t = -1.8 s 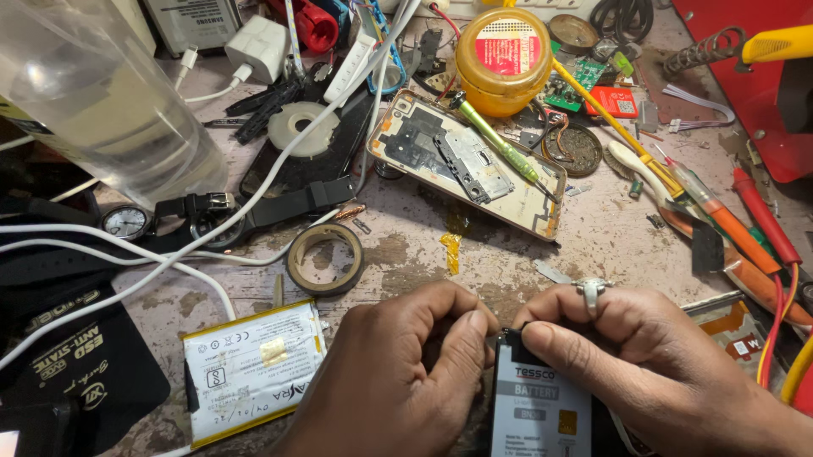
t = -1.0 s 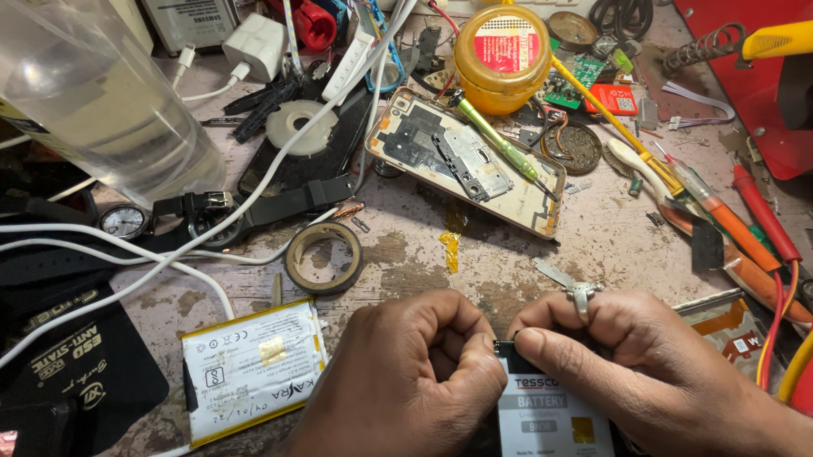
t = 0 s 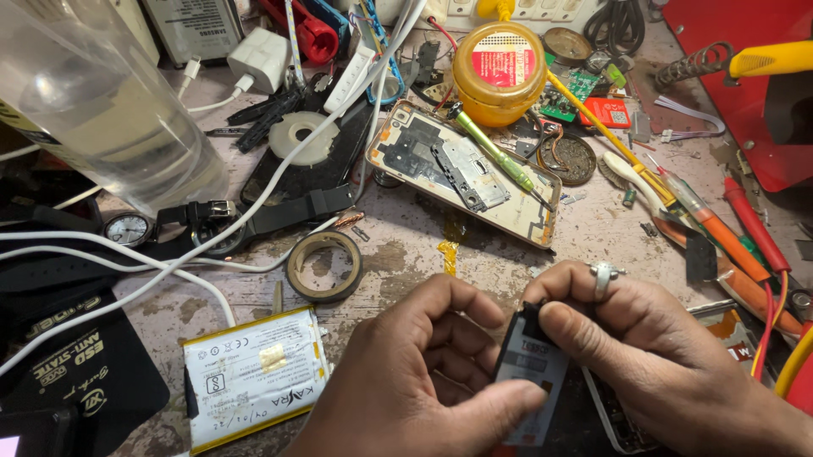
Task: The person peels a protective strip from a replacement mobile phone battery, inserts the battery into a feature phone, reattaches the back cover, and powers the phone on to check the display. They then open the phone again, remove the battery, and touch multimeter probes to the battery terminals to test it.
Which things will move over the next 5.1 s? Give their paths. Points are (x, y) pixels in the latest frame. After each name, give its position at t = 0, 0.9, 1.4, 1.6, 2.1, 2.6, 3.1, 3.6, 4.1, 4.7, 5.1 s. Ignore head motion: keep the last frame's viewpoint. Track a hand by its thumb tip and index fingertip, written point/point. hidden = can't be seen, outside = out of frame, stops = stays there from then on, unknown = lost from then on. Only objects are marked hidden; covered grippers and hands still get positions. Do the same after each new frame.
Tessco replacement phone battery: (528, 378) (468, 384) (475, 398) (481, 402) (473, 398) (462, 385) (465, 384) (459, 375) (460, 278) (465, 280) (465, 282)
left hand: (533, 391)/(507, 334) (484, 355)/(491, 336) (483, 359)/(492, 353) (486, 363)/(489, 357) (484, 361)/(488, 355) (493, 366)/(487, 342) (502, 363)/(487, 335) (479, 310)/(430, 247) (495, 357)/(457, 245) (503, 359)/(469, 240) (501, 363)/(471, 240)
right hand: (551, 320)/(527, 316) (571, 335)/(533, 303) (560, 368)/(532, 328) (553, 360)/(531, 329) (573, 351)/(535, 305) (574, 317)/(517, 266) (560, 336)/(521, 265) (544, 368)/(503, 340) (575, 327)/(517, 286) (565, 336)/(522, 278) (560, 337)/(524, 270)

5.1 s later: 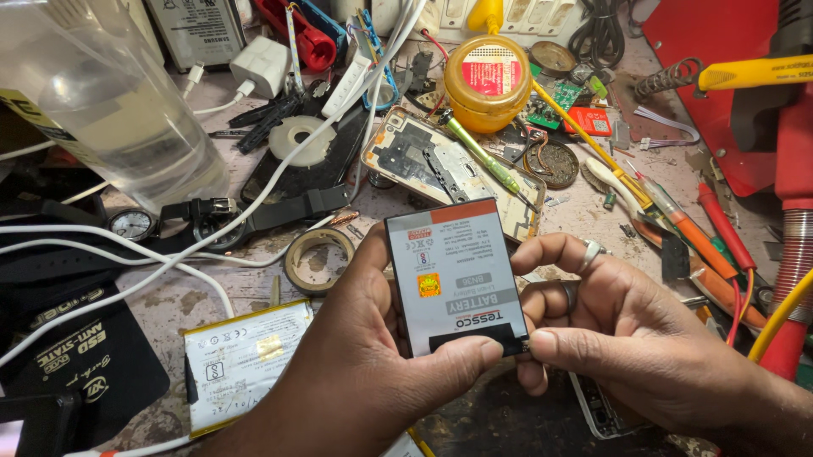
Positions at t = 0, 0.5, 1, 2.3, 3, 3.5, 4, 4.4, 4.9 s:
left hand: (489, 357)/(462, 240) (489, 357)/(467, 244) (490, 361)/(467, 243) (490, 361)/(476, 249) (491, 357)/(471, 234) (496, 363)/(477, 243) (495, 364)/(480, 244) (499, 361)/(475, 247) (493, 354)/(473, 243)
right hand: (546, 334)/(513, 271) (546, 334)/(518, 272) (543, 342)/(518, 279) (542, 347)/(519, 276) (544, 348)/(517, 277) (540, 349)/(519, 282) (539, 347)/(520, 287) (538, 353)/(524, 293) (545, 337)/(520, 270)

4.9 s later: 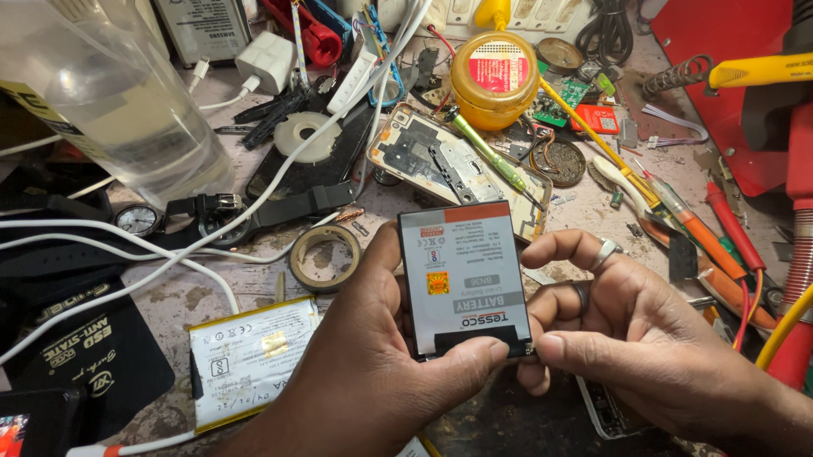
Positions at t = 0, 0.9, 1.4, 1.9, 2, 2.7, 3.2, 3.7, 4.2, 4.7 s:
Tessco replacement phone battery: (464, 283) (465, 284) (464, 281) (466, 285) (465, 284) (448, 269) (452, 272) (451, 274) (456, 277) (457, 276)
left hand: (498, 353)/(478, 241) (497, 355)/(473, 237) (498, 357)/(472, 240) (500, 358)/(475, 241) (498, 357)/(473, 241) (478, 333)/(449, 236) (488, 338)/(454, 233) (498, 335)/(450, 232) (502, 342)/(462, 236) (495, 346)/(459, 238)
right hand: (549, 336)/(524, 268) (547, 340)/(527, 272) (551, 335)/(529, 271) (549, 342)/(525, 272) (548, 342)/(525, 272) (563, 323)/(533, 255) (556, 336)/(529, 262) (562, 338)/(563, 281) (562, 335)/(558, 283) (563, 342)/(560, 283)

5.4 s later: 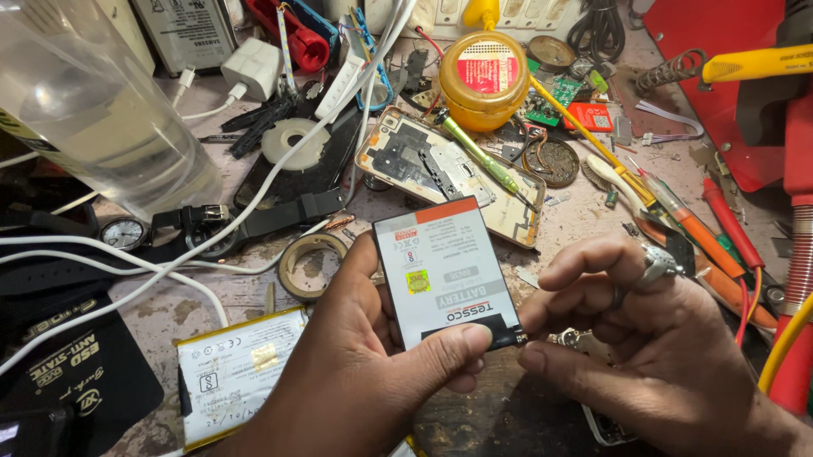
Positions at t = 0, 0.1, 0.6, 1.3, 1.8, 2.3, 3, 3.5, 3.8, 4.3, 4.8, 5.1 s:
Tessco replacement phone battery: (446, 279) (446, 279) (445, 280) (449, 280) (450, 281) (451, 281) (444, 276) (451, 279) (454, 304) (462, 398) (456, 397) (443, 397)
left hand: (474, 336)/(448, 246) (475, 335)/(448, 243) (473, 334)/(443, 244) (476, 339)/(443, 248) (477, 341)/(445, 246) (479, 340)/(446, 244) (472, 350)/(463, 274) (483, 352)/(473, 271) (483, 353)/(485, 302) (470, 416)/(446, 397) (468, 416)/(440, 399) (467, 395)/(437, 386)
right hand: (543, 362)/(542, 285) (547, 359)/(548, 284) (540, 363)/(534, 280) (542, 364)/(540, 282) (546, 366)/(545, 287) (545, 366)/(544, 288) (556, 339)/(557, 275) (558, 339)/(560, 274) (554, 336)/(560, 277) (570, 356)/(597, 293) (564, 357)/(596, 309) (567, 351)/(593, 302)

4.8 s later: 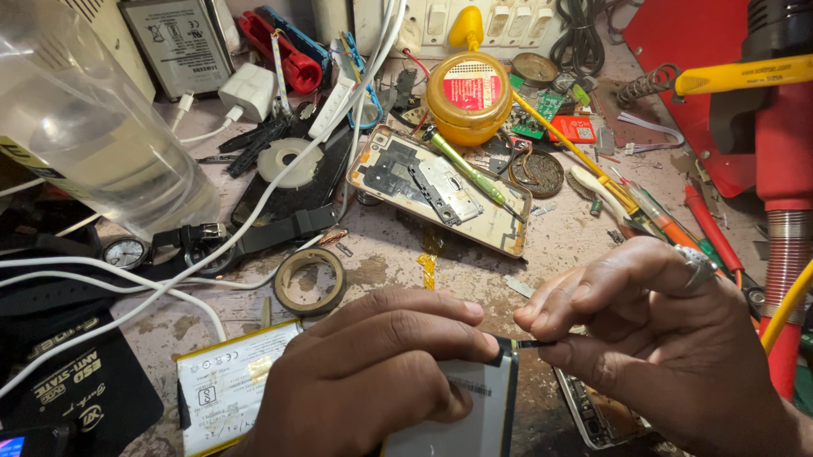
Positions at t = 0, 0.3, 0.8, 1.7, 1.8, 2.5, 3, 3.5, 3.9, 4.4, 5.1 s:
Tessco replacement phone battery: (451, 406) (437, 406) (444, 404) (413, 398) (409, 393) (383, 364) (385, 348) (412, 297) (420, 298) (422, 301) (406, 289)
left hand: (461, 424)/(433, 408) (459, 403)/(430, 394) (457, 419)/(425, 413) (438, 393)/(406, 383) (433, 393)/(407, 379) (406, 326)/(397, 325) (446, 354)/(401, 328) (461, 351)/(443, 273) (461, 357)/(447, 271) (460, 347)/(444, 262) (441, 325)/(425, 260)
right hand: (558, 363)/(586, 315) (560, 358)/(583, 309) (564, 362)/(583, 297) (541, 353)/(519, 296) (538, 357)/(519, 297) (534, 372)/(529, 339) (530, 376)/(525, 322) (541, 326)/(519, 289) (534, 332)/(524, 276) (536, 328)/(518, 273) (526, 310)/(505, 267)

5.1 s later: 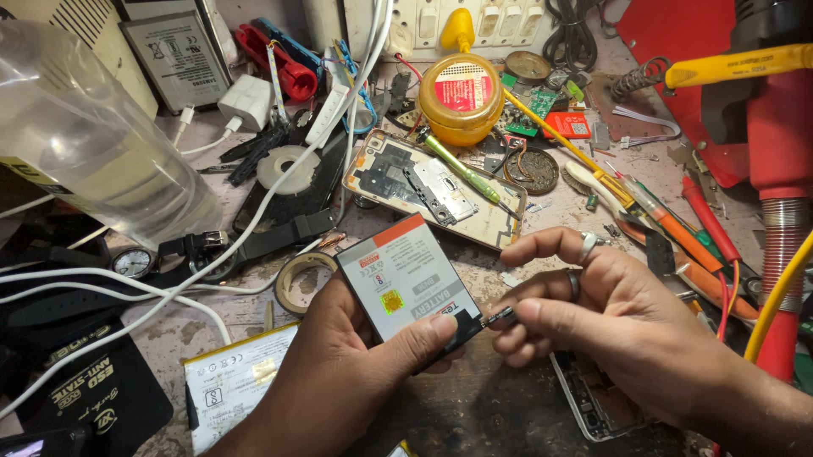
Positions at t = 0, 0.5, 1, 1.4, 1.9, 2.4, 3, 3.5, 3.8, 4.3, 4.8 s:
Tessco replacement phone battery: (409, 289) (428, 304) (426, 311) (425, 304) (424, 304) (425, 305) (424, 303) (427, 299) (433, 295) (425, 292) (425, 292)
small black phone: hidden hidden outside outside outside outside outside outside outside (6, 323) (15, 301)
left hand: (444, 324)/(427, 260) (448, 320)/(421, 258) (434, 321)/(403, 251) (464, 370)/(475, 334) (457, 379)/(485, 335) (469, 390)/(485, 332) (471, 389)/(472, 348) (474, 378)/(464, 355) (479, 369)/(472, 345) (248, 293)/(218, 209) (17, 336)/(53, 257)
right hand: (528, 306)/(506, 265) (527, 329)/(518, 288) (526, 349)/(522, 336) (535, 359)/(523, 336) (521, 356)/(513, 336) (517, 345)/(509, 326) (514, 343)/(515, 323) (514, 339)/(515, 317) (510, 328)/(514, 308) (553, 263)/(542, 246) (575, 223)/(558, 213)

